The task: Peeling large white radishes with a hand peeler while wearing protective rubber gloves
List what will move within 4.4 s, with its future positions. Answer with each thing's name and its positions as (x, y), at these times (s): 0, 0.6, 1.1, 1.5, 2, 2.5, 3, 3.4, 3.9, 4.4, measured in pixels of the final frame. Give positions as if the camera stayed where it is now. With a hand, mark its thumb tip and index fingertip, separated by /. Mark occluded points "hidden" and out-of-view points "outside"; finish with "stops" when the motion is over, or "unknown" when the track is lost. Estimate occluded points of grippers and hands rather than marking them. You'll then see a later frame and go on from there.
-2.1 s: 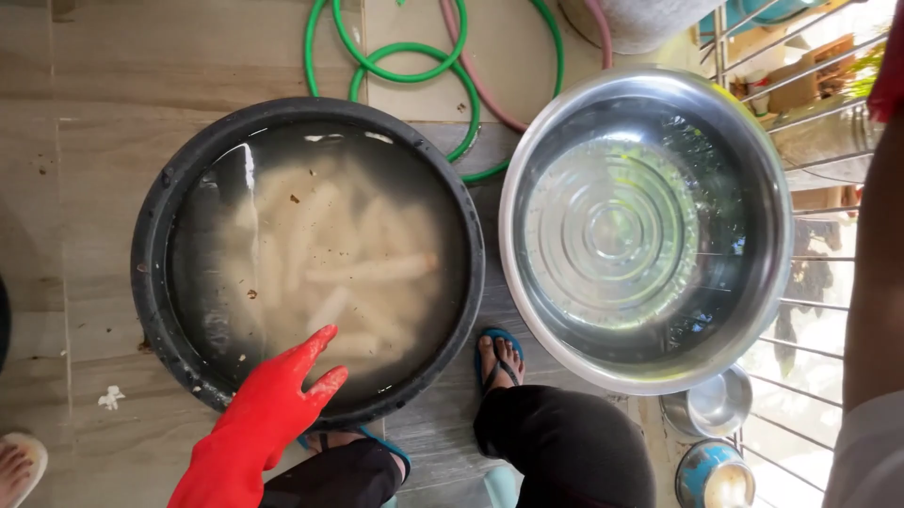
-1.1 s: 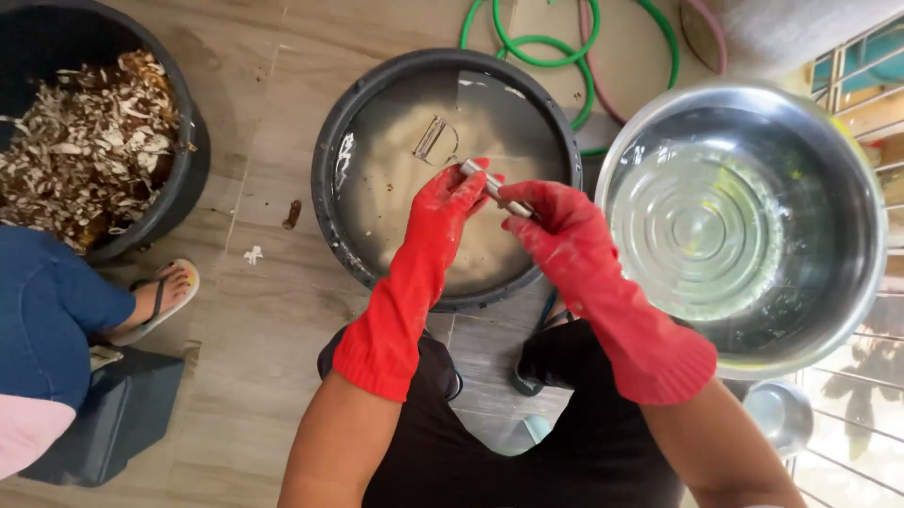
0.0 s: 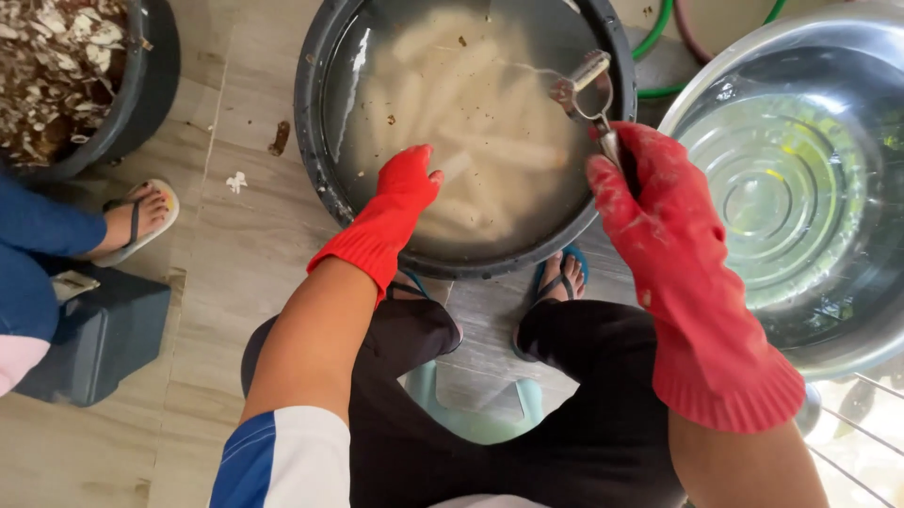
metal Y-shaped peeler: (602, 123) (584, 145) (623, 127) (577, 111) (496, 123) (499, 108) (510, 96) (499, 101) (498, 88) (490, 87)
long tapered white radish: (508, 150) (501, 147) (511, 148) (485, 129) (430, 128) (428, 121) (430, 137) (422, 133) (433, 143) (413, 129)
left hand: (439, 172)/(428, 151) (511, 162)/(500, 152) (500, 185)/(496, 161) (491, 202)/(479, 135) (459, 192)/(437, 114) (463, 151)/(434, 84) (481, 176)/(436, 84) (477, 176)/(423, 83) (476, 169)/(446, 91) (453, 162)/(406, 74)
right hand: (601, 168)/(607, 131) (588, 178)/(597, 125) (628, 159)/(630, 119) (597, 153)/(580, 117) (503, 160)/(514, 115) (511, 149)/(512, 112) (530, 133)/(527, 104) (521, 149)/(521, 95) (520, 141)/(513, 82) (509, 137)/(501, 82)

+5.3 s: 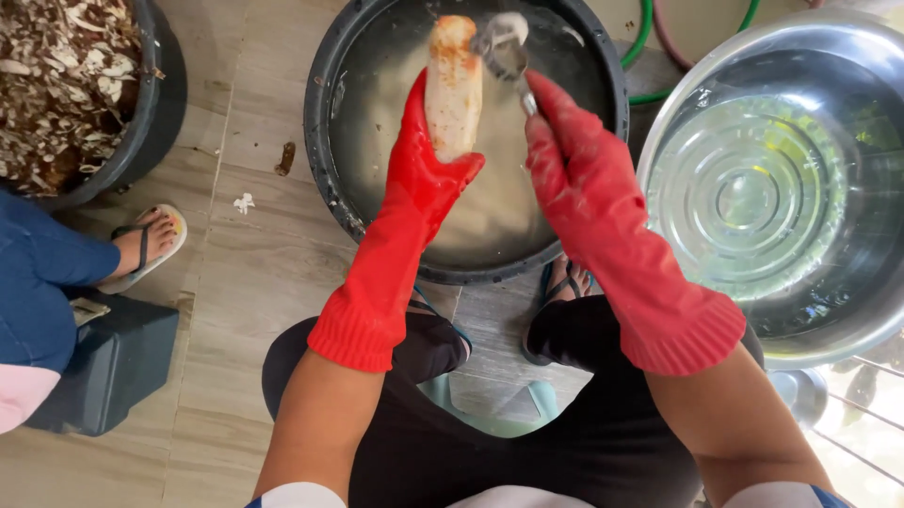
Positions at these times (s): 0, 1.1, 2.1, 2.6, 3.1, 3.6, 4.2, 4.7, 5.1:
metal Y-shaped peeler: (520, 85) (501, 126) (488, 150) (495, 156) (545, 77) (542, 92) (553, 78) (549, 53) (539, 89)
long tapered white radish: (452, 120) (435, 121) (438, 104) (443, 110) (479, 124) (482, 140) (488, 152) (482, 123) (484, 132)
left hand: (481, 160)/(428, 72) (468, 162)/(410, 71) (471, 151)/(418, 48) (477, 155)/(421, 54) (500, 176)/(459, 65) (512, 191)/(470, 98) (511, 147)/(495, 92) (493, 123)/(461, 61) (485, 111)/(456, 64)
right hand: (531, 134)/(523, 86) (517, 167)/(510, 120) (513, 187)/(506, 139) (533, 175)/(525, 130) (557, 129)/(553, 75) (559, 147)/(559, 89) (569, 121)/(564, 75) (559, 109)/(561, 59) (545, 145)/(550, 96)

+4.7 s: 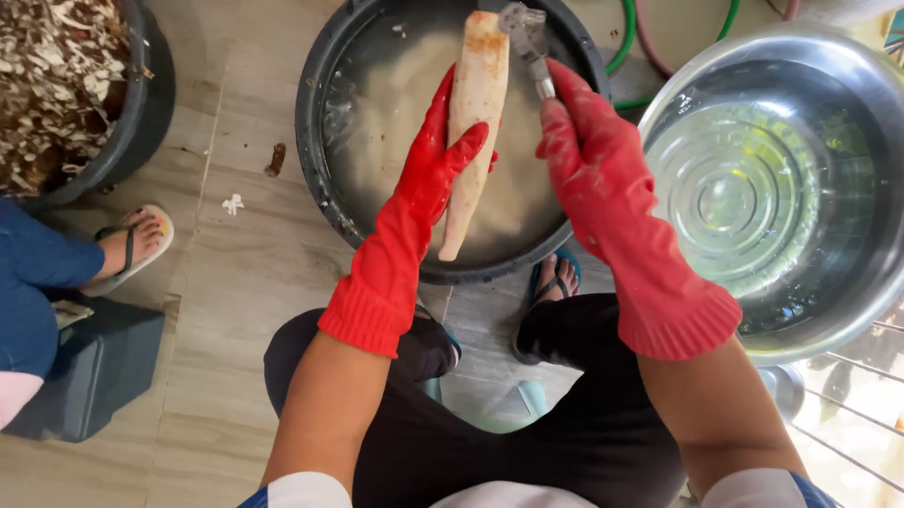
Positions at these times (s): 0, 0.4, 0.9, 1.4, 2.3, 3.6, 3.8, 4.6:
metal Y-shaped peeler: (537, 68) (527, 101) (541, 83) (534, 81) (496, 158) (540, 92) (546, 74) (481, 168)
long tapered white radish: (473, 133) (476, 142) (481, 133) (458, 126) (445, 111) (448, 115) (474, 123) (436, 97)
left hand: (484, 133)/(453, 74) (476, 121)/(448, 77) (474, 110)/(456, 62) (463, 112)/(443, 69) (443, 89)/(417, 44) (437, 86)/(412, 36) (474, 101)/(451, 46) (427, 74)/(391, 24)
right hand: (547, 120)/(547, 73) (533, 154)/(537, 108) (552, 130)/(552, 83) (542, 133)/(540, 85) (535, 176)/(527, 137) (544, 146)/(538, 97) (553, 125)/(551, 74) (504, 168)/(514, 154)

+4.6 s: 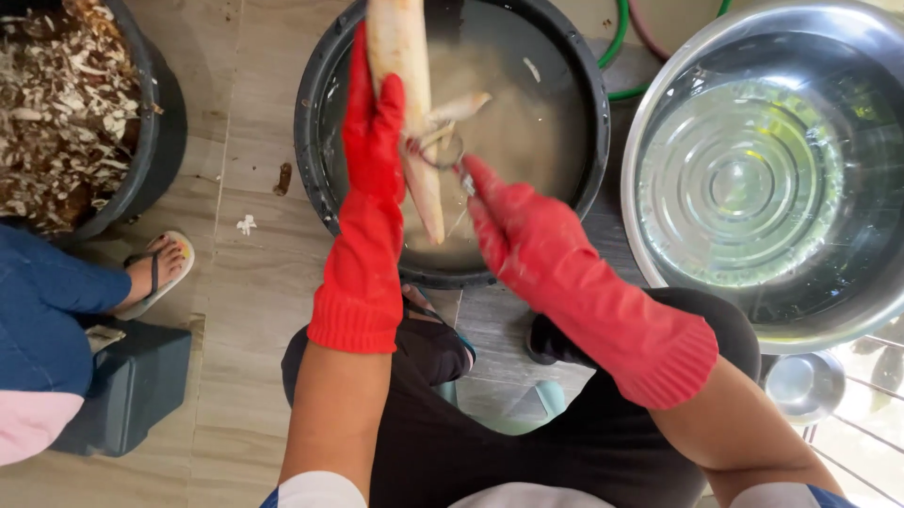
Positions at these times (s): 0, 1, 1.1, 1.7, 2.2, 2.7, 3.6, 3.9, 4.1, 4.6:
metal Y-shaped peeler: (459, 168) (446, 179) (447, 204) (511, 71) (469, 142) (497, 93) (509, 113) (499, 120) (503, 118) (520, 52)
long tapered white radish: (410, 102) (375, 106) (346, 107) (445, 135) (415, 123) (439, 127) (286, 87) (269, 97) (271, 96) (431, 116)
left hand: (396, 80)/(359, 34) (329, 74)/(360, 53) (292, 76)/(348, 61) (466, 131)/(439, 78) (450, 131)/(396, 59) (463, 150)/(411, 51) (224, 74)/(280, 40) (227, 124)/(233, 82) (218, 81)/(253, 48) (408, 94)/(416, 56)
right hand: (481, 166)/(492, 151) (477, 211)/(463, 167) (478, 226)/(459, 184) (528, 116)/(514, 76) (497, 168)/(487, 125) (509, 136)/(506, 91) (523, 158)/(510, 116) (522, 153)/(512, 114) (524, 152)/(515, 114) (542, 98)/(526, 63)

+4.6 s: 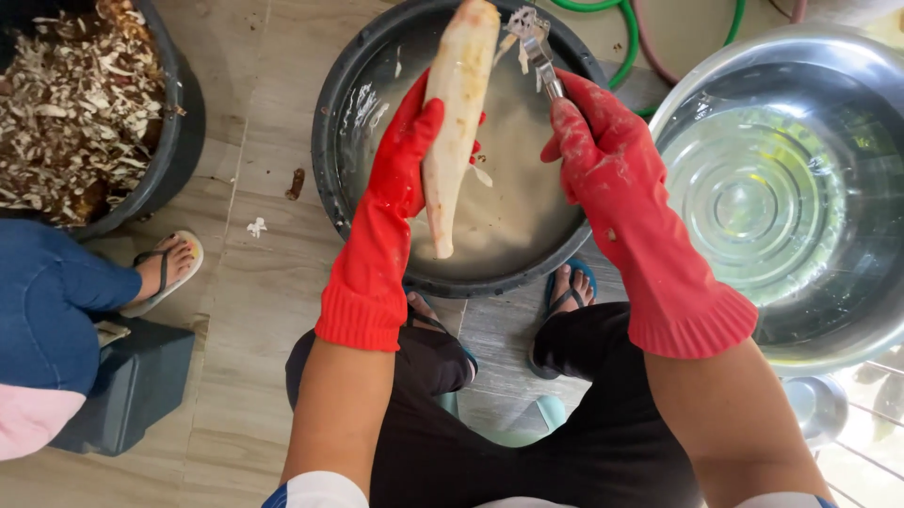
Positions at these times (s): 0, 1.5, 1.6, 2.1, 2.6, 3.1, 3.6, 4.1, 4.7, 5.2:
metal Y-shaped peeler: (544, 66) (544, 80) (536, 102) (498, 117) (482, 141) (467, 186) (492, 169) (557, 85) (544, 105) (497, 142)
long tapered white radish: (452, 124) (479, 126) (474, 121) (434, 110) (397, 110) (384, 107) (382, 105) (482, 133) (463, 122) (445, 115)
left hand: (433, 102)/(439, 67) (476, 111)/(454, 64) (471, 108)/(447, 60) (406, 85)/(395, 44) (355, 83)/(396, 71) (338, 76)/(392, 67) (339, 80)/(385, 62) (505, 166)/(476, 77) (493, 151)/(440, 64) (482, 147)/(417, 60)
right hand: (564, 110)/(548, 77) (553, 123)/(549, 82) (539, 145)/(539, 102) (509, 168)/(505, 122) (495, 185)/(488, 140) (494, 217)/(479, 174) (510, 202)/(498, 162) (571, 123)/(559, 90) (545, 146)/(540, 106) (514, 175)/(510, 132)

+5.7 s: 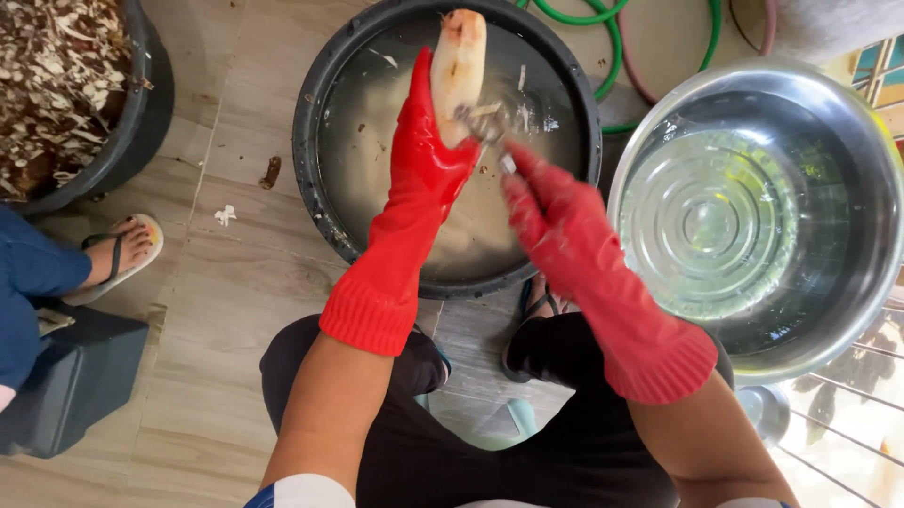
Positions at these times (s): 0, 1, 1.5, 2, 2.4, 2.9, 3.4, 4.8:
metal Y-shaped peeler: (499, 147) (521, 106) (500, 140) (487, 122) (479, 157) (542, 85) (547, 86) (555, 109)
long tapered white radish: (455, 110) (485, 139) (447, 115) (438, 109) (379, 94) (469, 131) (475, 139) (483, 154)
left hand: (483, 150)/(429, 55) (466, 107)/(485, 82) (421, 71)/(432, 63) (442, 96)/(446, 94) (347, 58)/(353, 39) (485, 122)/(466, 55) (484, 117)/(470, 60) (505, 148)/(484, 73)
right hand: (513, 178)/(511, 135) (525, 148)/(521, 122) (510, 176)/(511, 136) (497, 176)/(495, 128) (491, 200)/(486, 160) (555, 134)/(543, 105) (560, 132)/(547, 103) (568, 148)/(566, 108)

